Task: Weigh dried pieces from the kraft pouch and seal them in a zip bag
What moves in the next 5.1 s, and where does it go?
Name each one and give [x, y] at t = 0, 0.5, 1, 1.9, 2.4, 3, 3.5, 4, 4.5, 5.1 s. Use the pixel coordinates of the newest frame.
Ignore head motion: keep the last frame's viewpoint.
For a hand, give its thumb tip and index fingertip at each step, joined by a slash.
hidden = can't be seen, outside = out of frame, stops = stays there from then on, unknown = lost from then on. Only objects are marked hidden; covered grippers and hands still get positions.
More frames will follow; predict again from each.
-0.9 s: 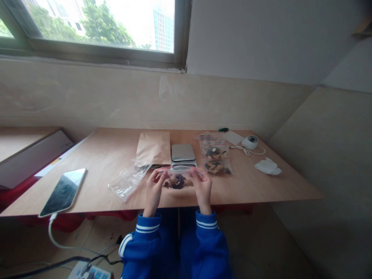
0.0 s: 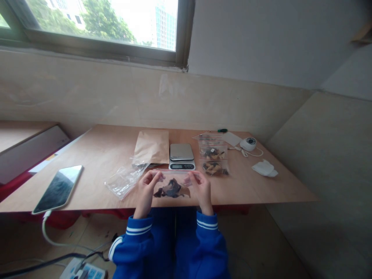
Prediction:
left hand: [160, 173]/[162, 176] [159, 171]/[160, 176] [161, 173]/[162, 176] [163, 174]/[162, 174] [163, 174]/[162, 174] [165, 175]/[166, 174] [166, 175]/[166, 174] [170, 178]/[169, 176] stops
right hand: [190, 173]/[188, 174] [191, 173]/[188, 172] [193, 171]/[191, 172] [187, 172]/[184, 171] [187, 171]/[185, 172] [180, 173]/[179, 174] [182, 173]/[180, 175] [180, 176]/[176, 177] [178, 176]/[177, 177] [177, 178]/[177, 173]

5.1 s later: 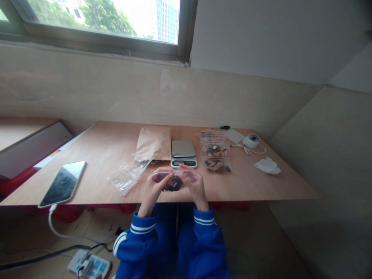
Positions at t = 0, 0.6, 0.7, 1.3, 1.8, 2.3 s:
clear zip bag of dark dried pieces: [174, 181] [173, 182] [173, 181] [173, 182] [174, 184] [219, 175]
left hand: [174, 174]/[173, 173] [172, 173]/[171, 173] [173, 173]/[172, 173] [169, 171]/[172, 172] [154, 167]/[169, 174] [158, 163]/[164, 162]
right hand: [180, 174]/[179, 169] [177, 172]/[177, 173] [175, 172]/[175, 170] [178, 169]/[177, 170] [199, 168]/[184, 173] [230, 161]/[227, 161]

